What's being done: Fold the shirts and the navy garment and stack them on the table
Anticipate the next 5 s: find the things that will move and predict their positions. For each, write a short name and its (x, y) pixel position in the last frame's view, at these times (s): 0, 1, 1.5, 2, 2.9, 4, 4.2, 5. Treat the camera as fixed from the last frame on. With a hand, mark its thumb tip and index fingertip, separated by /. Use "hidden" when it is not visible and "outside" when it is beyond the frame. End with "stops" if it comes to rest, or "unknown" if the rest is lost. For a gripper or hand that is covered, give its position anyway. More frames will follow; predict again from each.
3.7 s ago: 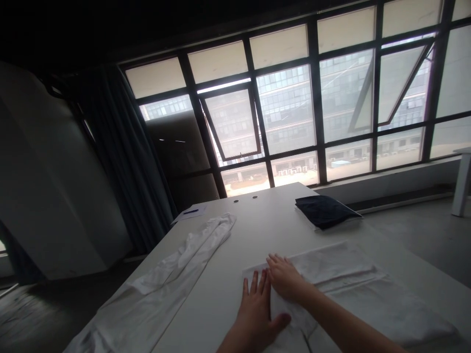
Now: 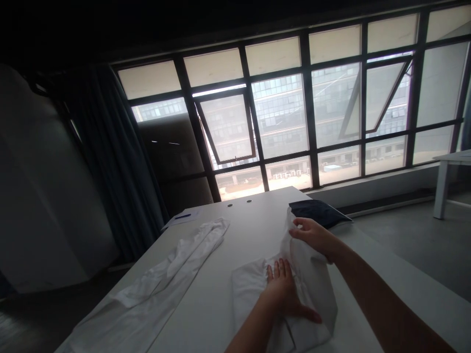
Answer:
white shirt: (291, 289) (282, 294) (276, 290) (274, 291) (270, 286) (271, 291) (271, 289) (275, 306)
left hand: (317, 320)/(287, 259) (241, 293)/(243, 293) (247, 302)/(253, 296) (265, 337)/(263, 336) (255, 325)/(248, 334) outside/(255, 348) (264, 338)/(270, 323) (262, 337)/(256, 345)
right hand: (287, 232)/(292, 232) (248, 306)/(249, 297) (277, 336)/(267, 314) (277, 347)/(265, 333) (327, 317)/(304, 308) (324, 308)/(314, 312) (312, 309)/(307, 311) unknown

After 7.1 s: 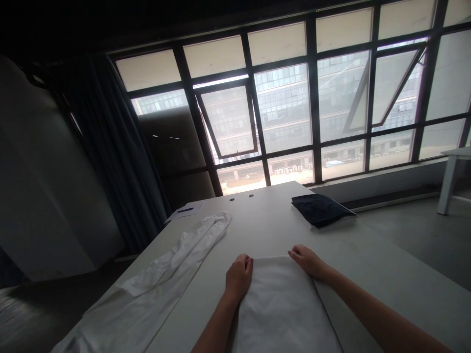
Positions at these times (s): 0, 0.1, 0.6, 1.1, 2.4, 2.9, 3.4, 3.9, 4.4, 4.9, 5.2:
white shirt: (283, 306) (283, 306) (284, 308) (284, 306) (283, 297) (282, 300) (283, 297) (286, 303) (283, 293) (280, 274) (278, 268)
left hand: (250, 257)/(250, 264) (249, 257)/(250, 265) (250, 258)/(250, 265) (260, 266)/(262, 259) (251, 259)/(254, 262) (246, 259)/(248, 267) (243, 263)/(248, 259) (271, 277)/(262, 259) (309, 328)/(312, 301) (306, 327)/(310, 307) (309, 329)/(314, 303)
right hand: (290, 252)/(293, 258) (288, 254)/(292, 259) (292, 259)/(293, 261) (293, 259)/(292, 262) (266, 326)/(255, 300) outside outside (282, 272)/(282, 255) (292, 257)/(282, 245) (295, 257)/(292, 248) (298, 260)/(298, 254)

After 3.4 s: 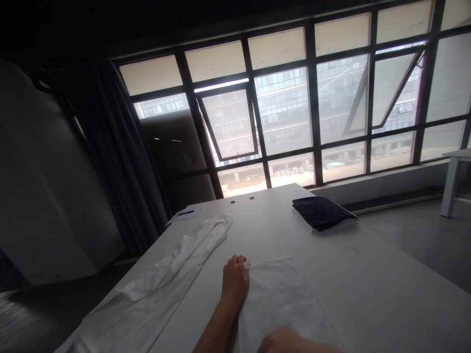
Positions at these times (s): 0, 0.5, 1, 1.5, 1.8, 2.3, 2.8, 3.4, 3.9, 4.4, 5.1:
white shirt: (283, 302) (286, 308) (283, 298) (281, 279) (279, 273) (279, 256) (283, 287) (290, 293) (295, 290) (278, 270) (272, 256)
left hand: (243, 267)/(247, 263) (270, 281)/(262, 263) (310, 334)/(312, 306) (307, 333)/(310, 312) (310, 335)/(314, 308) (258, 272)/(266, 261) (238, 242)/(236, 240) (294, 306)/(281, 275) (313, 349)/(303, 292) (295, 305)/(288, 281) (266, 279)/(272, 268)
right hand: outside (282, 276)/(282, 259) (292, 261)/(282, 249) (295, 262)/(292, 251) (298, 264)/(298, 258) (305, 262)/(302, 253) (306, 227)/(301, 221) (281, 280)/(276, 265) (303, 256)/(301, 247) (308, 321)/(294, 294) (286, 283)/(277, 261)

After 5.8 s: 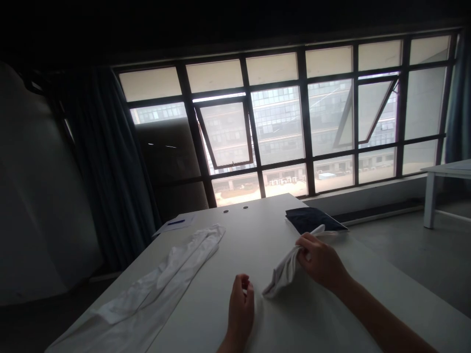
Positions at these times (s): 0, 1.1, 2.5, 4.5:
white shirt: (289, 265) (310, 214) (312, 220) (312, 220)
white shirt: (151, 289) (151, 289) (151, 289) (232, 303)
left hand: (250, 282)/(251, 282) (260, 292)/(263, 284) (198, 266)/(198, 262) (223, 297)/(223, 289)
right hand: (301, 250)/(297, 251) (321, 227)/(317, 223) (273, 290)/(272, 275) (280, 299)/(281, 304)

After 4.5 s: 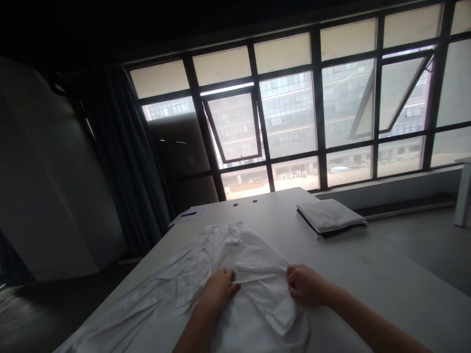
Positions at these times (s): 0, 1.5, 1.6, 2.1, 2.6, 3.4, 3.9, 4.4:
white shirt: (247, 294) (280, 302) (284, 298) (282, 294) (270, 295) (276, 295) (273, 295) (285, 297)
left hand: (236, 286)/(236, 279) (274, 287)/(271, 262) (272, 286)/(269, 262) (308, 343)/(304, 323) (193, 243)/(194, 242) (274, 314)/(274, 282) (246, 299)/(239, 272) (280, 349)/(287, 340)
right hand: (294, 292)/(295, 297) (291, 271)/(291, 272) (305, 235)/(307, 236) (312, 249)/(307, 238) (310, 267)/(307, 259) outside/(260, 348) outside (316, 280)/(316, 282)

